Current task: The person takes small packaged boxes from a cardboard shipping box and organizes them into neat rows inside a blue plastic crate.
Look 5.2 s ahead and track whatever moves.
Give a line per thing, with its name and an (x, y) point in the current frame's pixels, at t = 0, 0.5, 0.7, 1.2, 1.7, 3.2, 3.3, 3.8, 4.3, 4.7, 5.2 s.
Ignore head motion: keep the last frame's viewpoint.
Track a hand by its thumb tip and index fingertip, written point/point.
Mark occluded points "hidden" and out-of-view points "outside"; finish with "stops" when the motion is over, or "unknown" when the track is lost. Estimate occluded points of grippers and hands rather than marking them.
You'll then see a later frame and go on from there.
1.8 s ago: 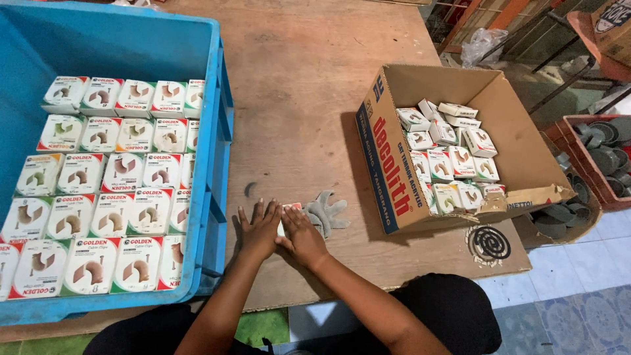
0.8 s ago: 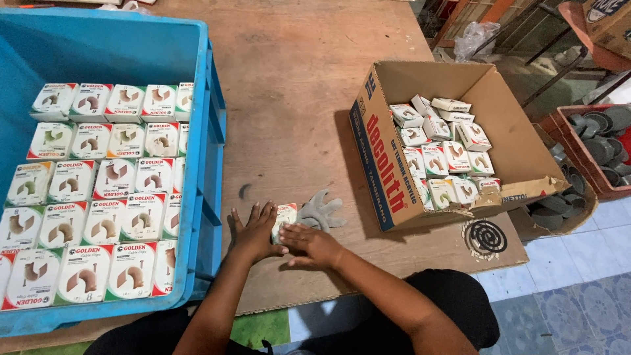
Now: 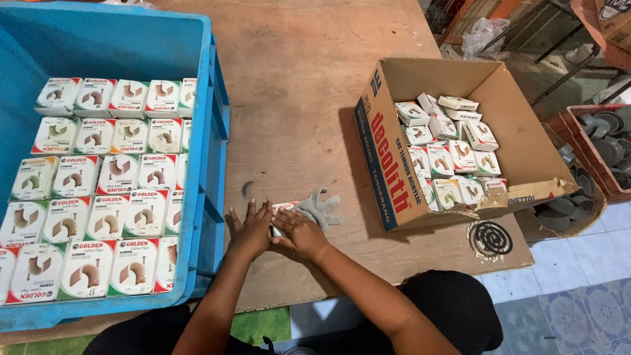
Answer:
left hand: (275, 239)/(269, 199) (286, 243)/(280, 203) (286, 243)/(281, 205) (284, 243)/(280, 206) (281, 249)/(274, 197) (288, 247)/(275, 203) (292, 246)/(276, 204) (287, 241)/(273, 203) (290, 241)/(276, 202) (289, 246)/(283, 208) (288, 252)/(284, 210)
right hand: (272, 241)/(271, 220) (284, 224)/(288, 204) (282, 243)/(287, 215) (280, 253)/(285, 220) (269, 248)/(269, 220) (290, 252)/(286, 242) (288, 240)/(287, 229) (278, 226)/(277, 212) (288, 218)/(299, 196) (294, 251)/(289, 204) (299, 251)/(291, 209)

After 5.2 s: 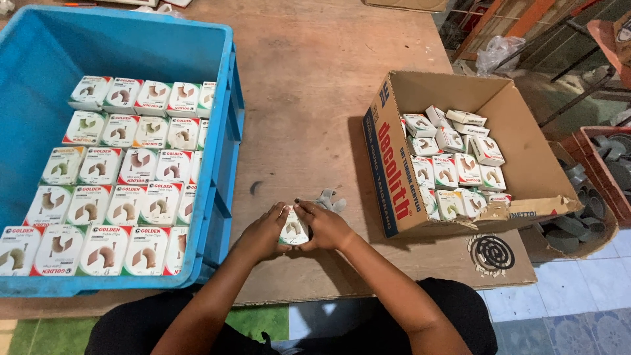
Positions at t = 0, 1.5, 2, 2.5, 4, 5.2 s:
small white Golden cable clips box: (294, 226) (90, 176) (114, 202) (122, 207) hidden hidden
left hand: (289, 249)/(287, 209) (88, 205)/(81, 155) (105, 219)/(106, 193) (111, 220)/(117, 192) (225, 205)/(206, 135) (302, 256)/(305, 222)
right hand: (300, 249)/(295, 208) (108, 198)/(100, 153) (118, 218)/(135, 199) (131, 217)/(148, 207) (221, 221)/(200, 133) (305, 260)/(307, 221)

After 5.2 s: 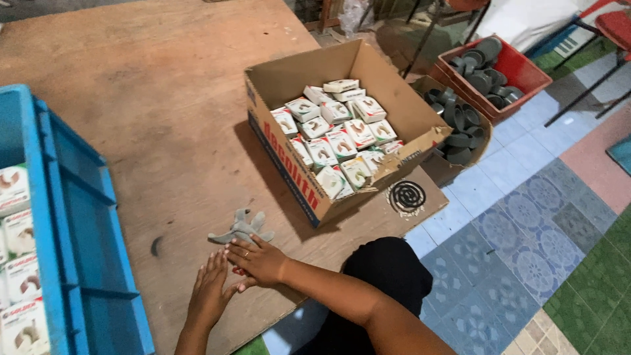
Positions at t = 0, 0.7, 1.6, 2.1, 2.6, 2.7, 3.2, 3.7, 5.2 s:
small white Golden cable clips box: hidden hidden (313, 124) (314, 119) (317, 124) (318, 124) (315, 134) (317, 126) (230, 215)
left hand: (238, 287)/(226, 254) (322, 175)/(315, 138) (299, 117)/(293, 91) (313, 110)/(299, 97) (309, 125)/(311, 113) (314, 125)/(307, 111) (310, 139)/(317, 136) (314, 130)/(318, 125) (240, 238)/(225, 191)
right hand: (240, 292)/(226, 252) (326, 182)/(317, 133) (311, 114)/(297, 86) (312, 113)/(311, 99) (319, 117)/(302, 99) (319, 117)/(302, 98) (325, 123)/(304, 102) (325, 122)/(306, 104) (244, 239)/(230, 188)

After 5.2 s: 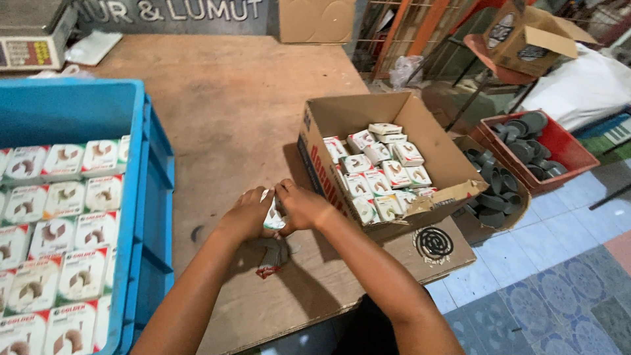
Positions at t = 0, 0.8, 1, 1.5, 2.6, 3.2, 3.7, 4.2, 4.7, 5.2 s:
small white Golden cable clips box: (272, 211) (241, 259) stops
left hand: (275, 235)/(272, 191) (237, 281)/(233, 243) (238, 282)/(236, 244) (236, 287)/(236, 246) (237, 282)/(227, 248) (232, 282)/(220, 238) (232, 286)/(218, 238) (235, 282)/(221, 238) (240, 291)/(229, 243) (245, 281)/(229, 244)
right hand: (279, 235)/(276, 189) (245, 289)/(238, 239) (256, 275)/(247, 241) (268, 252)/(261, 254) (231, 288)/(240, 250) (220, 294)/(229, 259) (221, 292)/(227, 259) (227, 287)/(229, 254) (239, 305)/(231, 278) (254, 297)/(248, 273)

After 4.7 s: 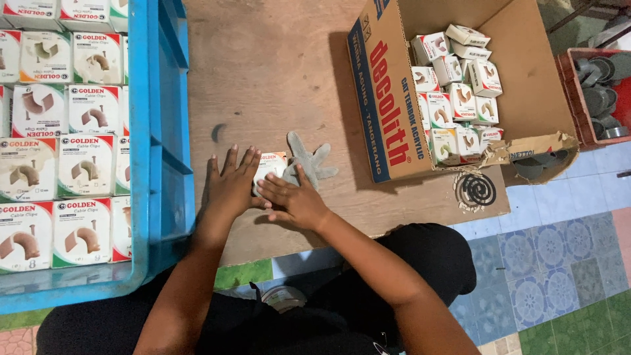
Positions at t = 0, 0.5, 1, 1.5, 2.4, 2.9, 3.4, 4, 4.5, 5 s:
left hand: (267, 205)/(258, 151) (274, 196)/(258, 152) (272, 193)/(258, 153) (266, 193)/(256, 153) (261, 193)/(258, 157) (264, 196)/(259, 159) (268, 196)/(261, 158) (265, 196)/(260, 151) (275, 208)/(262, 159) (278, 204)/(262, 158)
right hand: (267, 221)/(258, 190) (281, 214)/(276, 187) (262, 194)/(276, 158) (253, 192)/(269, 157) (254, 197)/(263, 165) (268, 194)/(274, 166) (262, 190)/(271, 156) (258, 213)/(260, 175) (284, 215)/(273, 192) (277, 215)/(269, 188)

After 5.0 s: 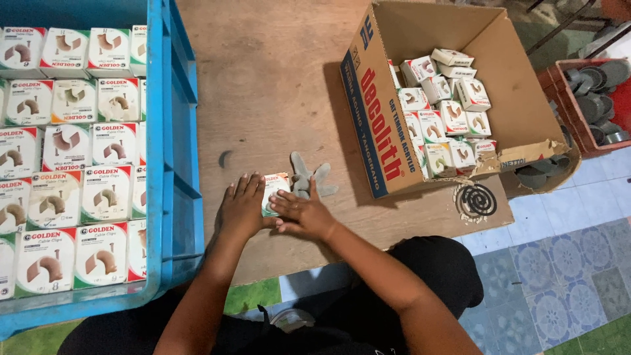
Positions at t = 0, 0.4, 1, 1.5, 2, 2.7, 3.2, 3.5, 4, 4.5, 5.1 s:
left hand: (280, 221)/(263, 179) (273, 215)/(262, 179) (268, 214)/(260, 174) (266, 212)/(258, 168) (271, 211)/(259, 171) (269, 212)/(260, 172) (274, 214)/(261, 172) (278, 214)/(259, 173) (276, 208)/(258, 173) (265, 209)/(259, 171) (264, 215)/(258, 170)
right hand: (279, 232)/(270, 207) (265, 207)/(272, 177) (260, 222)/(265, 188) (260, 214)/(262, 187) (262, 211)/(261, 188) (258, 205)/(261, 181) (274, 228)/(267, 207) (277, 232)/(269, 209) (266, 203)/(272, 174) (256, 214)/(261, 179) (260, 219)/(264, 187)

